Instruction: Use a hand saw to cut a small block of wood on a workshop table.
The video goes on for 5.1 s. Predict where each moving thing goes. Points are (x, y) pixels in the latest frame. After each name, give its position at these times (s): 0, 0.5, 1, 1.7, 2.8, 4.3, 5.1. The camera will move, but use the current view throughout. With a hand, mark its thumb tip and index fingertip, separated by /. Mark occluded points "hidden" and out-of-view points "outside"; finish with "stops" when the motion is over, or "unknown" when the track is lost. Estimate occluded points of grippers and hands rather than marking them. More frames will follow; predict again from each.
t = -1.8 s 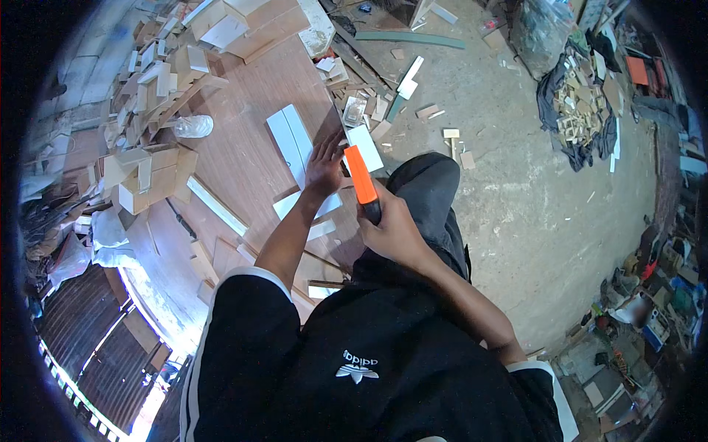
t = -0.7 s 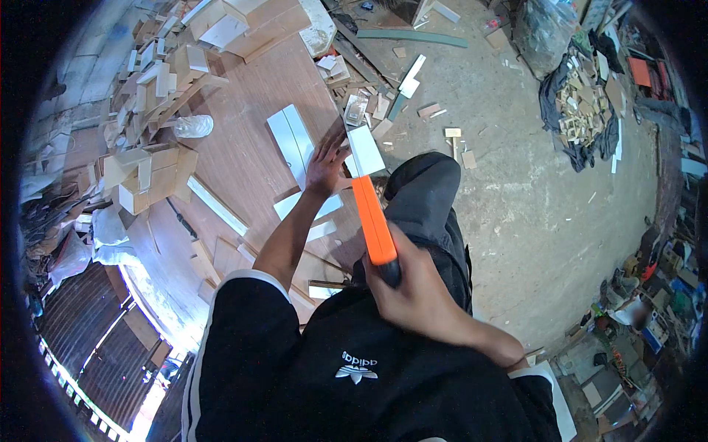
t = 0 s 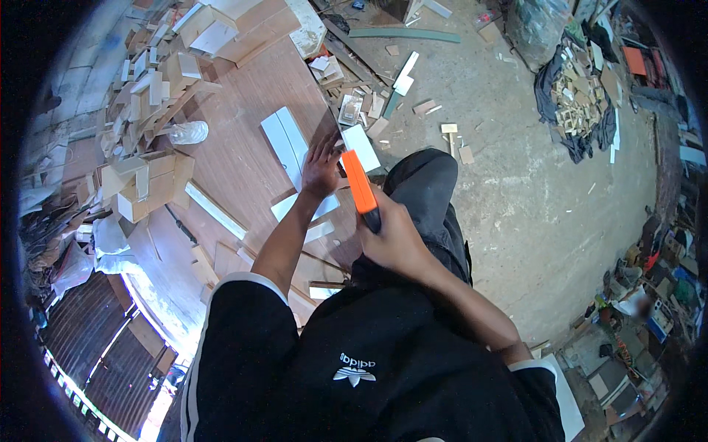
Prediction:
hand saw with orange and black handle: (355, 172) (359, 159) (360, 129) (320, 103) (361, 219) (349, 168) (332, 176)
small white wood block: (361, 148) (363, 143) (352, 157) (356, 162) (359, 153) (364, 149) (352, 150)
left hand: (339, 164)/(341, 149) (340, 163)/(347, 145) (344, 169)/(344, 146) (357, 179)/(344, 145) (345, 166)/(343, 150) (345, 166)/(344, 145) (335, 163)/(336, 147)
right hand: (362, 231)/(357, 202) (363, 211)/(360, 186) (344, 176)/(354, 156) (317, 126)/(324, 121) (369, 331)/(375, 279) (355, 221)/(351, 187) (342, 228)/(348, 192)

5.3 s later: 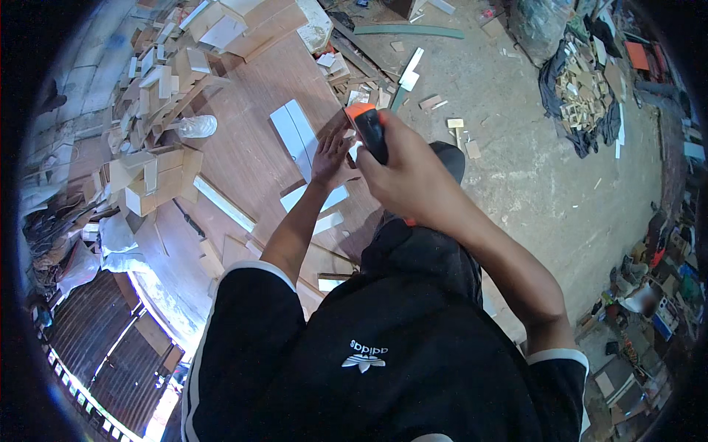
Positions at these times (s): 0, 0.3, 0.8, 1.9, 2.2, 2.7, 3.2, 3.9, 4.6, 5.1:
hand saw with orange and black handle: (363, 119) (335, 119) (365, 141) (376, 100) (346, 94) (343, 100) (355, 87) (351, 101) (447, 97) (445, 131)
small white wood block: (355, 147) (361, 125) (377, 136) (361, 155) (363, 159) (368, 159) (375, 149) (373, 158) (366, 141) (374, 136)
left hand: (357, 168)/(356, 135) (347, 157)/(342, 133) (351, 152)/(357, 134) (366, 166)/(360, 133) (368, 172)/(356, 137) (371, 173)/(360, 138) (372, 174)/(363, 140) (376, 173)/(360, 131) (369, 169)/(356, 135) (372, 162)/(371, 110)
right hand: (362, 151)/(369, 136) (338, 149)/(345, 133) (369, 188)/(369, 161) (373, 130)/(378, 119) (343, 120)/(350, 116) (339, 118)/(346, 114) (348, 103)/(349, 104) (342, 119)/(345, 114) (454, 146)/(462, 136) (433, 147)/(436, 141)

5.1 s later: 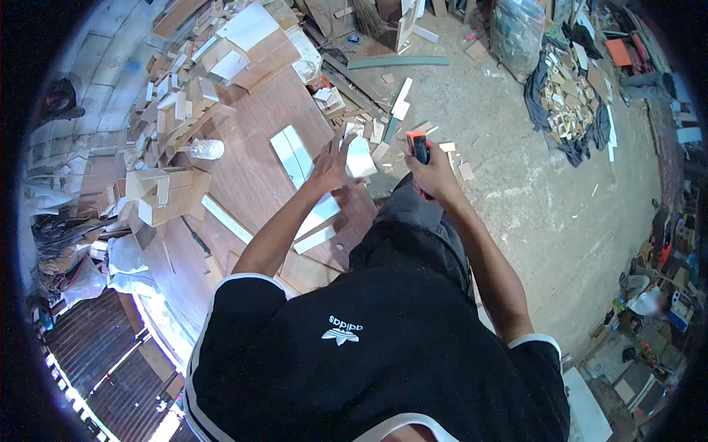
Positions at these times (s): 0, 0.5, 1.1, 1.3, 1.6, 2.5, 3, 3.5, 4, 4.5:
hand saw with orange and black handle: (417, 141) (396, 151) (384, 165) (386, 162) (367, 171) (352, 182) (347, 168) (340, 173) (348, 179) (351, 177)
left hand: (360, 181)/(355, 134) (352, 184)/(335, 144) (353, 191)/(339, 162) (355, 191)/(341, 163) (352, 189)/(340, 167) (352, 188)/(341, 165) (349, 184)/(340, 163) (343, 177)/(341, 155) (348, 188)/(342, 158) (350, 183)/(342, 158)
right hand: (407, 157)/(411, 152) (389, 172)/(394, 164) (381, 188)/(387, 179) (385, 190)/(390, 178) (378, 219)/(380, 205) (365, 242)/(364, 221) (352, 213)/(353, 190) (345, 221)/(346, 192) (355, 238)/(351, 211) (359, 231)/(353, 204)

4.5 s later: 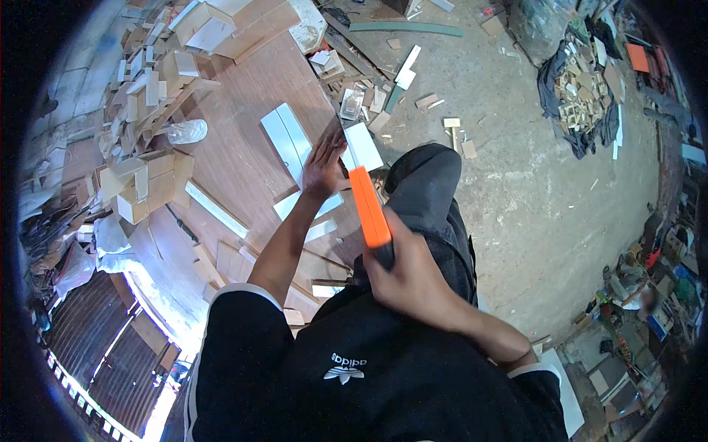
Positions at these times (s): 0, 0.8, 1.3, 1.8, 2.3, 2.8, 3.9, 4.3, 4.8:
hand saw with orange and black handle: (363, 187) (348, 183) (356, 175) (354, 171) (351, 156) (352, 155) (351, 161) (362, 128) (340, 93)
small white wood block: (361, 147) (357, 148) (363, 146) (365, 146) (367, 146) (368, 146) (366, 146) (349, 158) (363, 156)
right hand: (371, 253)/(364, 219) (362, 250)/(355, 214) (365, 232)/(357, 198) (363, 227)/(359, 203) (357, 204)/(352, 181) (358, 204)/(354, 187) (358, 207)/(356, 189) (351, 170)/(358, 148) (335, 117)/(338, 118)

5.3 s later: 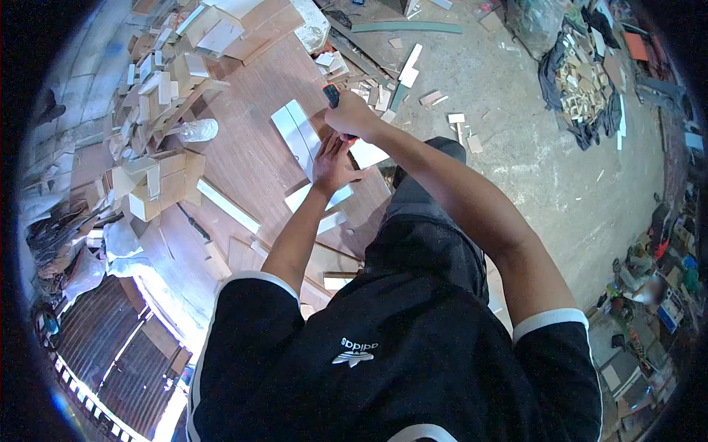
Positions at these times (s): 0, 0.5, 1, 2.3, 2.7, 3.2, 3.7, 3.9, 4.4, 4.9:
hand saw with orange and black handle: (332, 96) (345, 117) (363, 203) (374, 181) (373, 184) (380, 175) (371, 169) (368, 172) (375, 171) (364, 177)
small white wood block: (368, 151) (354, 161) (366, 143) stops
left hand: (364, 172)/(351, 137) (368, 172)/(351, 136) (344, 153)/(349, 134) (360, 170)/(352, 134) (360, 163)/(351, 134) (359, 162)/(353, 135) (360, 170)/(351, 138) stops
right hand: (326, 116)/(331, 117) (342, 144)/(345, 139) (368, 284)/(371, 245) (384, 243)/(377, 212) (376, 247)/(377, 215) (383, 247)/(390, 213) (382, 241)/(386, 212) (378, 244)/(384, 211) (383, 245)/(389, 208) (376, 245)/(379, 208)

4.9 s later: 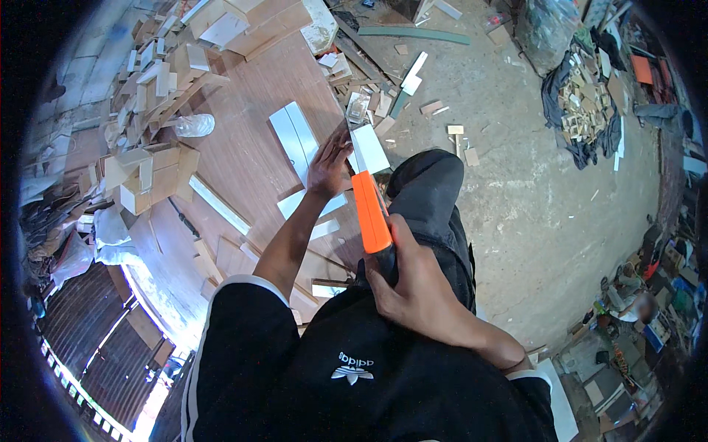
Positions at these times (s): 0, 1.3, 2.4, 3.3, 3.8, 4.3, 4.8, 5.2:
hand saw with orange and black handle: (365, 191) (364, 171) (375, 198) (356, 161) (357, 152) (365, 122) (340, 97) (343, 85)
small white wood block: (368, 149) (370, 147) (368, 149) (371, 149) (373, 153) (363, 166) (372, 160) (371, 154)
right hand: (371, 262)/(378, 225) (373, 230)/(370, 194) (382, 262)/(377, 234) (363, 213)/(359, 186) (361, 190)/(361, 173) (355, 141)/(360, 131) (336, 119)/(343, 129) (336, 105)/(341, 112)

